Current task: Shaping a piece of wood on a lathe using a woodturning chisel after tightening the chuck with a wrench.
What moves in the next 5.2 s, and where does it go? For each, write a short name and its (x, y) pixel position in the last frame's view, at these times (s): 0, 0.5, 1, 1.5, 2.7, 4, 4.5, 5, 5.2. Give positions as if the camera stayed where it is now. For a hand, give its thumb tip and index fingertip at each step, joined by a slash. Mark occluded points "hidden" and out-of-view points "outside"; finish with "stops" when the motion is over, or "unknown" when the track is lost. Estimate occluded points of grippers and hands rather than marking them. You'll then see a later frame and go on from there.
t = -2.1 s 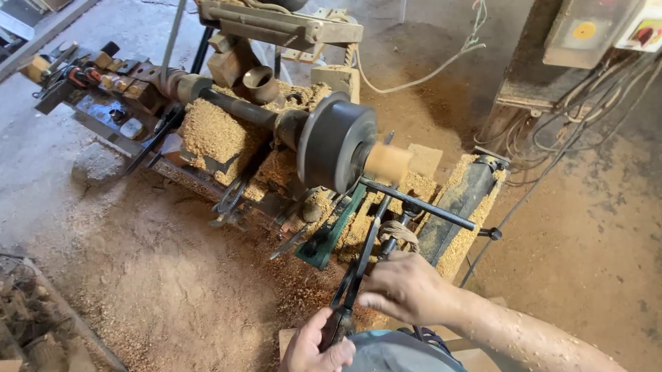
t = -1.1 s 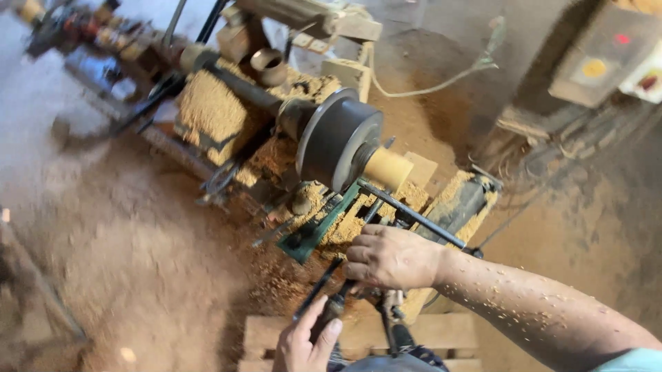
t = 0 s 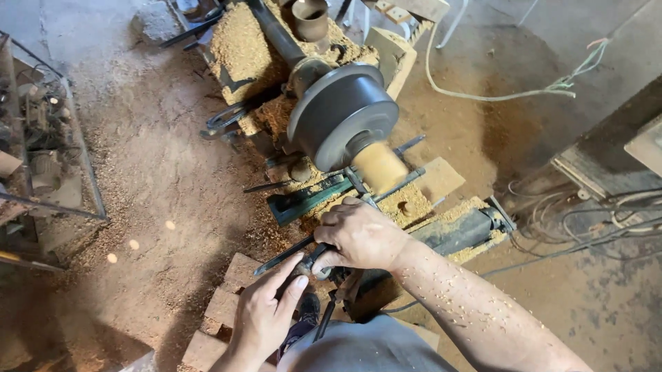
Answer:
woodturning chisel with dark handle: (317, 255) (316, 252) (317, 248) (317, 248) (317, 242) (311, 236) stops
pivoting metal tool rest bar: (369, 203) (372, 199) (372, 198) (370, 197) (357, 190) (348, 183) (346, 182) stops
left hand: (302, 282)/(299, 254) (303, 280)/(299, 252) (304, 278)/(299, 250) (305, 278)/(298, 250) (308, 271)/(298, 244) (307, 262)/(298, 238) stops
right hand: (317, 271)/(323, 240) (315, 265)/(327, 238) (316, 265)/(325, 237) (315, 262)/(326, 237) (314, 259)/(322, 236) (307, 249)/(316, 229) (305, 243)/(311, 225) stops

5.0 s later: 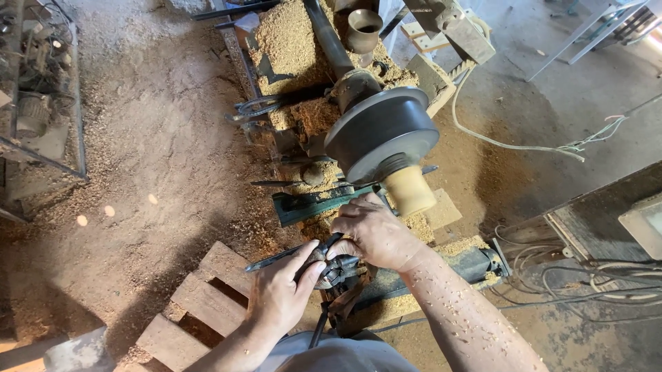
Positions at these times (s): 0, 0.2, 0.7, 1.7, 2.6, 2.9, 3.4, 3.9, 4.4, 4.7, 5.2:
woodturning chisel with dark handle: (330, 242) (330, 242) (330, 240) (331, 242) (330, 245) (329, 248) (329, 251) stops
pivoting metal tool rest bar: (384, 200) (383, 201) (383, 200) (382, 199) (385, 204) (385, 204) (387, 206) (386, 207) (391, 211) stops
left hand: (321, 267)/(315, 241) (321, 268)/(314, 242) (321, 266)/(314, 240) (322, 269)/(315, 242) (319, 272)/(314, 244) (318, 273)/(314, 245) (318, 277)/(315, 249) (318, 275)/(315, 247) (314, 282)/(313, 251) stops
right hand: (331, 255)/(333, 234) (332, 255)/(334, 235) (330, 253)/(334, 232) (331, 256)/(337, 237) (329, 260)/(338, 241) (330, 263)/(340, 243) (330, 267)/(345, 245) (331, 265)/(343, 242) (330, 273)/(346, 250) (330, 272)/(350, 250) (333, 270)/(352, 250)

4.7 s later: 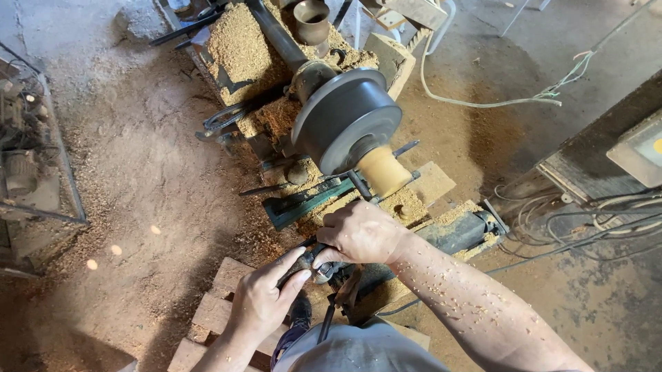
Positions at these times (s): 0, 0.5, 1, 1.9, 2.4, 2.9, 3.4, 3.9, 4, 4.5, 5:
pivoting metal tool rest bar: (367, 196) (370, 196) (369, 196) (367, 191) (363, 187) (359, 186) (359, 186) (356, 184) (354, 185) (353, 188) (362, 192)
left hand: (307, 278)/(301, 250) (305, 277)/(300, 249) (305, 276)/(300, 248) (307, 271)/(299, 244) (306, 268)/(299, 241) (309, 264)/(299, 239) (309, 261)/(299, 237) (310, 264)/(299, 237) (309, 262)/(300, 237) (309, 269)/(301, 242) (306, 270)/(299, 242)
right hand: (315, 266)/(334, 240) (317, 263)/(336, 240) (318, 261)/(335, 238) (317, 258)/(332, 234) (317, 253)/(326, 230) (313, 246)/(319, 231) (313, 242)/(313, 229) (311, 246)/(316, 229) (311, 249)/(317, 231) (310, 255)/(318, 234) (311, 256)/(325, 234)

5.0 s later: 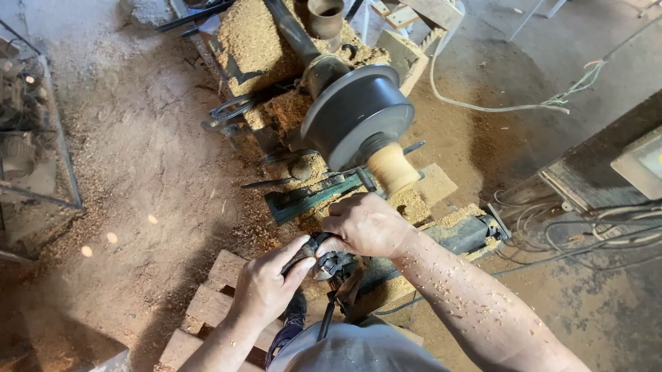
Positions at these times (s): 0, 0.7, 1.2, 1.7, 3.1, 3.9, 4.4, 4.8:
woodturning chisel with dark handle: (318, 240) (318, 242) (319, 241) (320, 239) (324, 241) (332, 238) stops
left hand: (311, 265)/(305, 237) (306, 265)/(304, 237) (307, 265)/(306, 237) (308, 265)/(305, 236) (314, 273)/(307, 242) (327, 270)/(320, 236) stops
right hand: (318, 251)/(332, 231) (320, 256)/(340, 233) (322, 255)/(337, 229) (323, 255)/(341, 232) (328, 240)/(329, 230) (345, 228)/(323, 224) (339, 230)/(325, 224) (340, 232)/(324, 224)

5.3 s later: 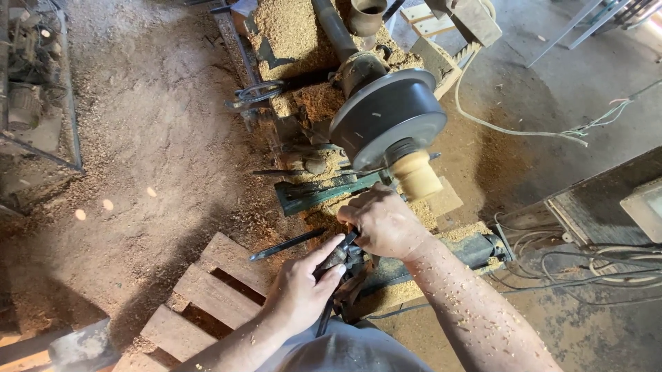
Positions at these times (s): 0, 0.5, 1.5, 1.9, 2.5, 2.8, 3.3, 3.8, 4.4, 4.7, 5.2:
pivoting metal tool rest bar: (390, 186) (389, 189) (394, 197) (397, 198) (398, 201) (397, 200) (396, 197) (396, 196) (394, 194) stops
right hand: (368, 231)/(352, 226) (355, 229)/(354, 228) (348, 249)/(371, 238) (350, 245)/(360, 231) (347, 248)/(359, 227) (347, 248)/(357, 224) (349, 247)/(358, 225) (349, 242)/(356, 225) (351, 242)/(353, 222) (356, 234)/(355, 225) (351, 228)/(355, 224)

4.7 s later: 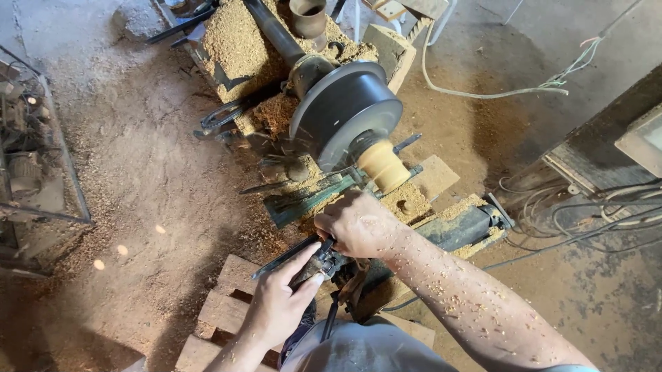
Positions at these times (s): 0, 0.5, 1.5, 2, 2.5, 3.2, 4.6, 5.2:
right hand: (334, 236)/(331, 229) (328, 232)/(330, 228) (325, 229)/(321, 227) (325, 230)/(317, 230) (327, 230)/(322, 232) (336, 231)/(318, 227) (325, 241)/(339, 222) (324, 244)/(349, 233)

